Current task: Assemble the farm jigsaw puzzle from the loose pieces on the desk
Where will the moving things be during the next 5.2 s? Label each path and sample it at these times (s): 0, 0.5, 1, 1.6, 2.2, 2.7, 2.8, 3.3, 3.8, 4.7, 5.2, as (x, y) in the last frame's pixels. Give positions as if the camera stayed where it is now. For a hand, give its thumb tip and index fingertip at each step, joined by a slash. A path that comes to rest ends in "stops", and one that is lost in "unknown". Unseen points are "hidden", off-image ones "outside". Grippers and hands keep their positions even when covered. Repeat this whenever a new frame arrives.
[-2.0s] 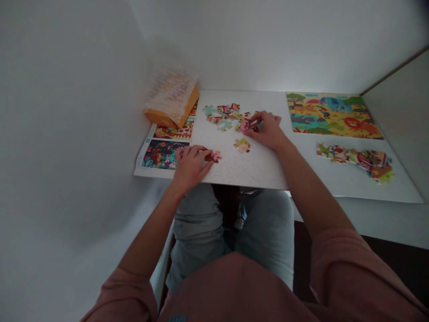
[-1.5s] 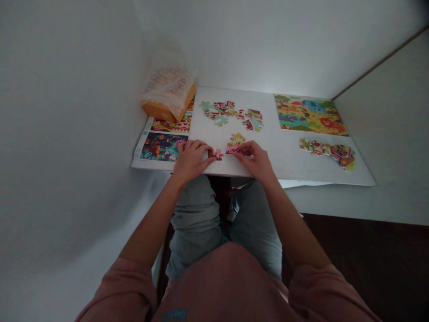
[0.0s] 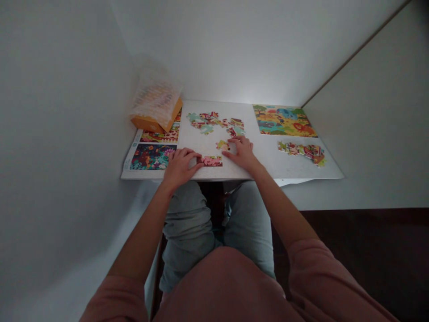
yellow-green puzzle piece: (223, 145) (229, 140) (236, 134) (234, 140) (212, 145) (202, 148) (202, 147) (201, 152) (201, 152) (201, 152) (204, 147)
right hand: (223, 152)/(224, 142) (230, 142)/(237, 141) (237, 135)/(245, 135) (238, 137)/(240, 134) (210, 140)/(213, 138) (199, 141)/(197, 142) (199, 140)/(197, 141) (198, 147)/(196, 145) (199, 148)/(199, 144) (202, 151)/(202, 144) (221, 133)/(223, 126)

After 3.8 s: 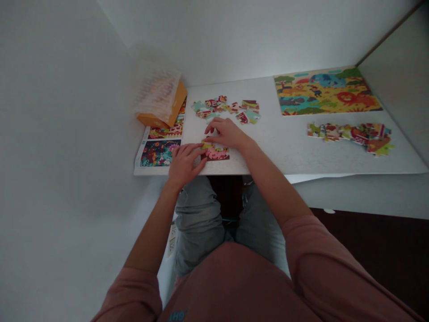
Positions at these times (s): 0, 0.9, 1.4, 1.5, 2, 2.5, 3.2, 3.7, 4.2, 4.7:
pale blue corner puzzle piece: (252, 115) (252, 115) (252, 115) (252, 115) (256, 117) (261, 120) (254, 110) (247, 112) stops
left hand: (205, 159)/(207, 152) (205, 159)/(209, 152) (208, 159)/(209, 152) (206, 158)/(210, 152) (202, 157)/(207, 151) (207, 154)/(208, 142) (210, 121)/(213, 115) (213, 125)/(213, 112) (211, 126)/(208, 118) (210, 112)/(206, 108)
right hand: (206, 140)/(206, 135) (210, 143)/(210, 135) (229, 121)/(232, 111) (238, 124)/(238, 112) (248, 126)/(248, 117) (258, 131)/(263, 119) (251, 111)/(257, 106) (247, 112)/(249, 109) (246, 114)/(248, 110) (245, 111)/(249, 108)

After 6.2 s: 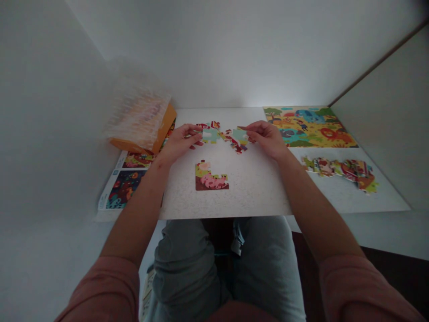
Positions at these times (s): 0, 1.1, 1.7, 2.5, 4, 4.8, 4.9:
pale blue corner puzzle piece: (239, 135) (237, 136) (244, 131) (249, 122) stops
pale blue puzzle piece with cloud: (210, 135) (215, 137) (212, 138) (213, 145) (213, 145) hidden hidden
sky puzzle piece with red roof: hidden hidden hidden (193, 136) (207, 140) (223, 144) (224, 141)
left hand: (203, 136)/(201, 131) (208, 138)/(205, 132) (205, 139)/(204, 132) (196, 141)/(195, 133) (203, 137)/(197, 134) (223, 147)/(211, 140) (222, 153)/(213, 137)
right hand: (243, 135)/(247, 131) (239, 135)/(247, 133) (247, 129)/(255, 127) (246, 134)/(247, 125) (240, 135)/(241, 134) (229, 147)/(228, 145) (229, 145)/(229, 143)

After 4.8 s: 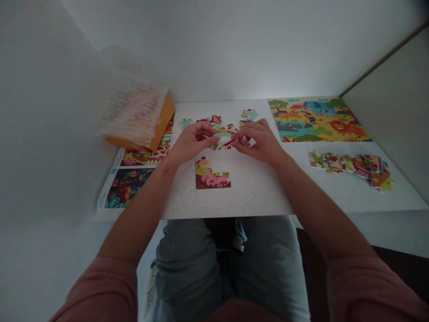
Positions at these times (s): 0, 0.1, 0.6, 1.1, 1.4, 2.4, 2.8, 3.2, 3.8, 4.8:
sky puzzle piece with red roof: (224, 140) (225, 137) (227, 135) (227, 135) (227, 135) (227, 135) (226, 138) (226, 137) (226, 137) (236, 130)
left hand: (224, 143)/(212, 135) (223, 150)/(214, 133) (220, 150)/(218, 129) (217, 149)/(218, 131) (218, 150)/(219, 129) (219, 145)/(217, 135) (221, 137)/(213, 145) (222, 138)/(217, 141) (220, 146)/(216, 130) (211, 151)/(208, 142)
right hand: (231, 143)/(230, 141) (231, 141)/(231, 138) (231, 139)/(233, 136) (232, 139)/(233, 136) (232, 139)/(232, 137) (233, 138)/(234, 137) (233, 138)/(236, 141) (232, 141)/(233, 141) (234, 141)/(232, 138) (242, 135)/(242, 131)

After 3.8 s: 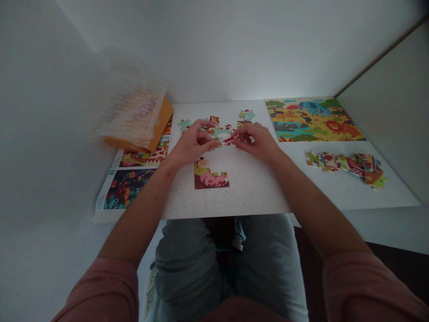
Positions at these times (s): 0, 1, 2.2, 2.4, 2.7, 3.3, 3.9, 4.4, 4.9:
sky puzzle piece with red roof: (224, 137) (234, 130) stops
left hand: (218, 146)/(214, 131) (210, 151)/(206, 143) (205, 139)/(203, 131) (206, 138)/(203, 132) (204, 139)/(204, 131) (202, 142)/(209, 133) (199, 141)/(207, 133) (199, 142)/(208, 131) (199, 140)/(207, 128)
right hand: (232, 141)/(230, 138) (239, 135)/(240, 132) (238, 139)/(238, 136) stops

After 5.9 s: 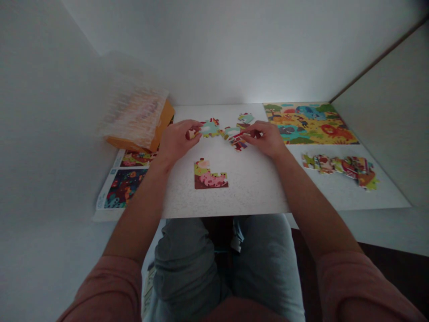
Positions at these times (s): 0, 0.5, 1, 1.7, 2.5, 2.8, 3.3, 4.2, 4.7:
pale blue puzzle piece with cloud: (209, 129) (211, 135) (213, 140) stops
peach and brown puzzle piece: hidden hidden hidden (192, 135) (196, 133) (202, 130) (202, 128) (195, 115) (203, 134)
left hand: (198, 136)/(202, 127) (200, 139)/(204, 133) (201, 141)/(205, 138) (198, 140)/(199, 131) (193, 142)/(190, 129) (199, 139)/(199, 124) (198, 135)/(201, 122) (189, 120)/(184, 120) (197, 131)/(193, 126)

